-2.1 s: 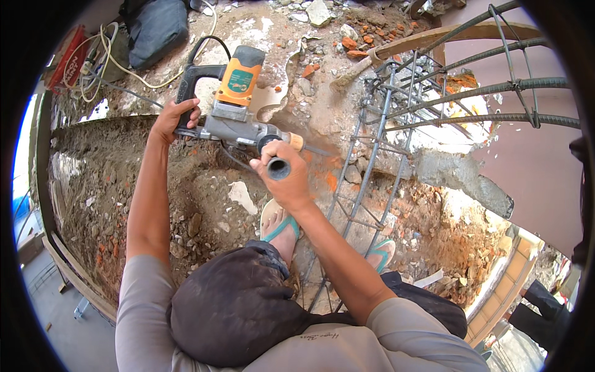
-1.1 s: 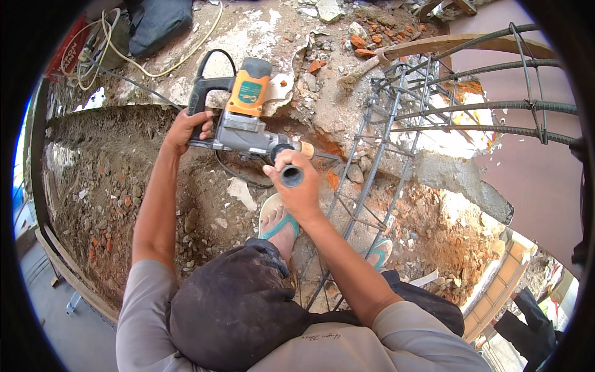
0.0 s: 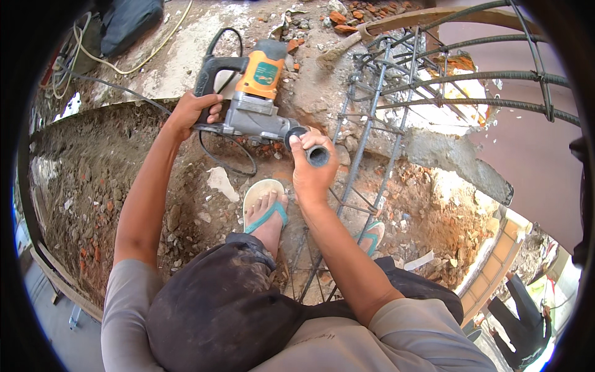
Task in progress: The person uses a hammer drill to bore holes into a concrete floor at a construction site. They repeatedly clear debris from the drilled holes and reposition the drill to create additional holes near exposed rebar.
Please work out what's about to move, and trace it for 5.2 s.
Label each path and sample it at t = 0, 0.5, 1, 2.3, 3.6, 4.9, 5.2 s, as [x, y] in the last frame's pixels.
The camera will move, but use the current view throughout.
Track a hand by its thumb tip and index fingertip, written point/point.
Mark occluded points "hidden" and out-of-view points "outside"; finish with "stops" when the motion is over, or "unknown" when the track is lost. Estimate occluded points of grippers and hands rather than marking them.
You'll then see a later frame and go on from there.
orange and gray hammer drill: [251, 106] [240, 110] [233, 117] [216, 130] [209, 128] [176, 152] [203, 137]
left hand: [221, 97]/[216, 101] [203, 103]/[199, 106] [195, 112]/[192, 113] [178, 124]/[177, 124] [171, 108]/[170, 111] [139, 143]/[139, 143] [170, 120]/[167, 121]
right hand: [293, 138]/[305, 149] [277, 142]/[291, 144] [261, 153]/[278, 151] [238, 170]/[257, 162] [231, 190]/[246, 188] [200, 214]/[219, 204] [220, 201]/[238, 198]

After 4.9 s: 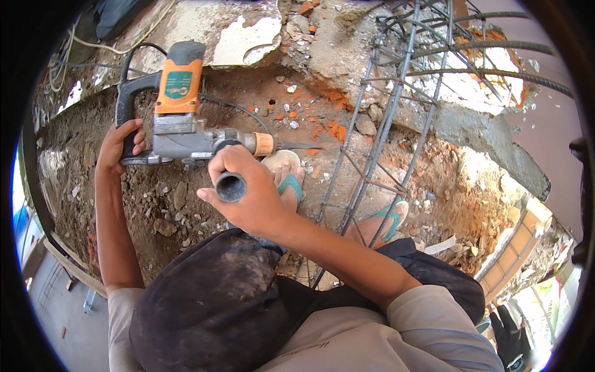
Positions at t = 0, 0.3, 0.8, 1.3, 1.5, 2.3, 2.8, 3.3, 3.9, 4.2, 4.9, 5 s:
orange and gray hammer drill: [177, 126] [206, 107] [230, 90] [167, 109] [188, 108] [232, 112] [184, 109] [210, 97] [188, 111] [196, 107] [224, 113] [227, 114]
left hand: [139, 120]/[139, 120] [171, 92]/[169, 94] [199, 70]/[192, 78] [132, 99]/[134, 99] [154, 94]/[154, 94] [199, 99]/[196, 103] [150, 97]/[149, 99] [183, 87]/[181, 91] [149, 103]/[149, 103] [158, 100]/[158, 101] [182, 103]/[182, 106] [186, 105]/[187, 107]
right hand: [202, 192]/[223, 181] [226, 177]/[246, 173] [254, 159]/[274, 160] [183, 179]/[196, 165] [202, 180]/[216, 169] [258, 170]/[276, 171] [209, 168]/[227, 160] [244, 156]/[262, 156] [212, 184]/[233, 174] [219, 177]/[239, 167] [248, 167]/[270, 163] [254, 169]/[275, 165]

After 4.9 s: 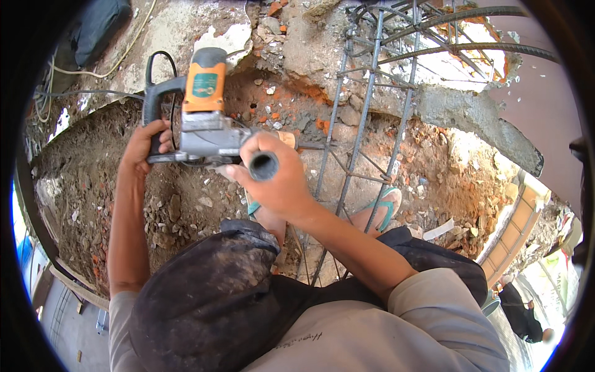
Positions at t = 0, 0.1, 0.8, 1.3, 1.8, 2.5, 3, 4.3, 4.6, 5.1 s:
orange and gray hammer drill: [205, 124] [208, 125] [163, 122] [189, 109] [200, 112] [197, 109] [172, 144] [159, 158] [165, 138] [230, 96]
left hand: [165, 119]/[166, 121] [169, 120]/[170, 122] [127, 132]/[129, 133] [152, 120]/[156, 123] [165, 119]/[166, 120] [163, 122]/[165, 127] [139, 160]/[140, 161] [125, 168]/[125, 166] [131, 155]/[131, 154] [189, 102]/[188, 105]
right hand: [232, 174]/[251, 168] [238, 175]/[257, 169] [192, 165]/[205, 151] [232, 134]/[245, 126] [239, 151]/[257, 145] [251, 124]/[263, 114] [224, 164]/[232, 154] [229, 195]/[235, 188] [232, 167]/[238, 155] [294, 133]/[305, 122]

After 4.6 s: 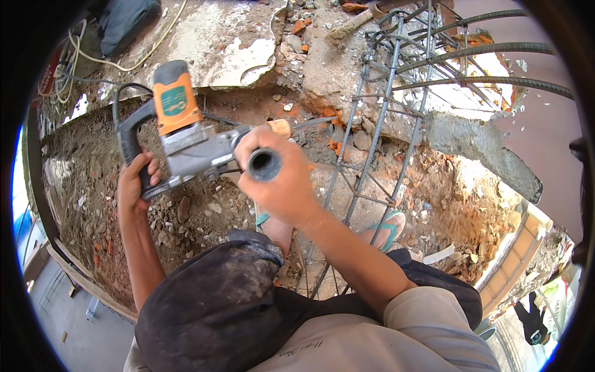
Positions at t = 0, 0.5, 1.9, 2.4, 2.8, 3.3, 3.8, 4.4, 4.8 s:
orange and gray hammer drill: [185, 140] [250, 108] [258, 107] [206, 137] [217, 110] [201, 131] [239, 104] [218, 124] [128, 136]
left hand: [148, 152]/[148, 151] [210, 109]/[208, 112] [212, 107]/[210, 113] [161, 150]/[160, 150] [184, 107]/[183, 112] [155, 137]/[153, 137] [191, 99]/[186, 106] [164, 127]/[159, 131] [77, 164]/[74, 154]
right hand: [247, 176]/[255, 166] [308, 151]/[319, 141] [311, 152]/[323, 142] [277, 160]/[286, 151] [285, 153]/[292, 144] [275, 172]/[285, 162] [299, 163]/[315, 153] [282, 173]/[298, 159] [232, 192]/[234, 171]

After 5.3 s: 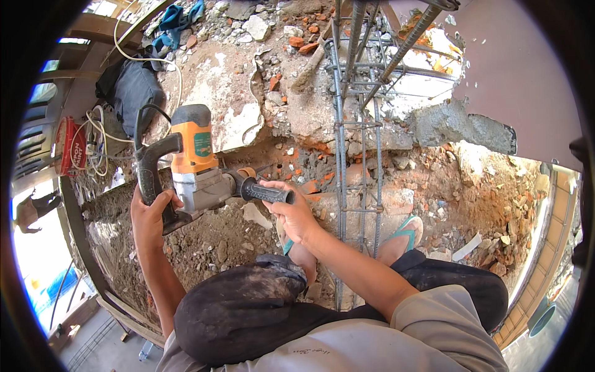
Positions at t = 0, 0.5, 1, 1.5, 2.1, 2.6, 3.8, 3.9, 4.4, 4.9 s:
orange and gray hammer drill: [197, 176] [202, 167] [218, 157] [214, 135] [214, 135] [216, 139] [211, 157] [210, 157] [208, 154] [200, 156]
left hand: [167, 191]/[161, 183] [175, 180]/[170, 170] [195, 162]/[189, 150] [193, 142]/[173, 135] [194, 147]/[169, 141] [199, 149]/[174, 139] [191, 175]/[163, 162] [188, 175]/[162, 163] [186, 175]/[160, 163] [182, 178]/[155, 168]
right hand: [269, 206]/[265, 187] [280, 206]/[291, 195] [432, 261]/[435, 239] [454, 241]/[455, 210] [452, 214]/[447, 194] [439, 188]/[441, 178] [366, 179]/[359, 165] [367, 177]/[360, 166] [351, 158]/[352, 167] [352, 156]/[359, 166]

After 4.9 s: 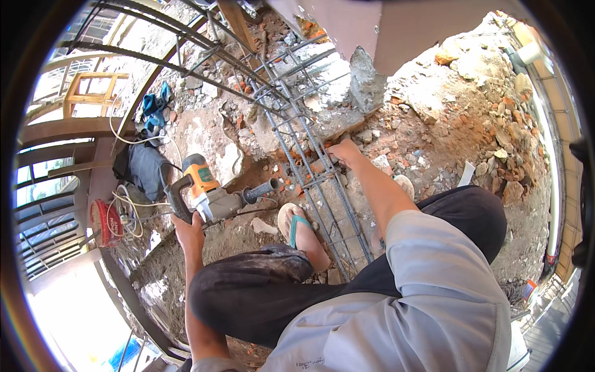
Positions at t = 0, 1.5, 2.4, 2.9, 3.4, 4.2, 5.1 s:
broken red brick chunk: [323, 163] [324, 159] [331, 153] [335, 151] [408, 136] [493, 157] [545, 202]
left hand: [196, 213]/[176, 212] [193, 217]/[180, 217] [193, 217]/[180, 219] [193, 218]/[177, 217] [199, 208]/[178, 209] [253, 135]/[240, 132] [278, 133]/[276, 137]
right hand: [326, 151]/[336, 157] [340, 162]/[335, 154] [338, 159]/[329, 145] [343, 160]/[341, 146] [405, 132]/[402, 118] [480, 131]/[481, 129] [486, 65]/[498, 54]

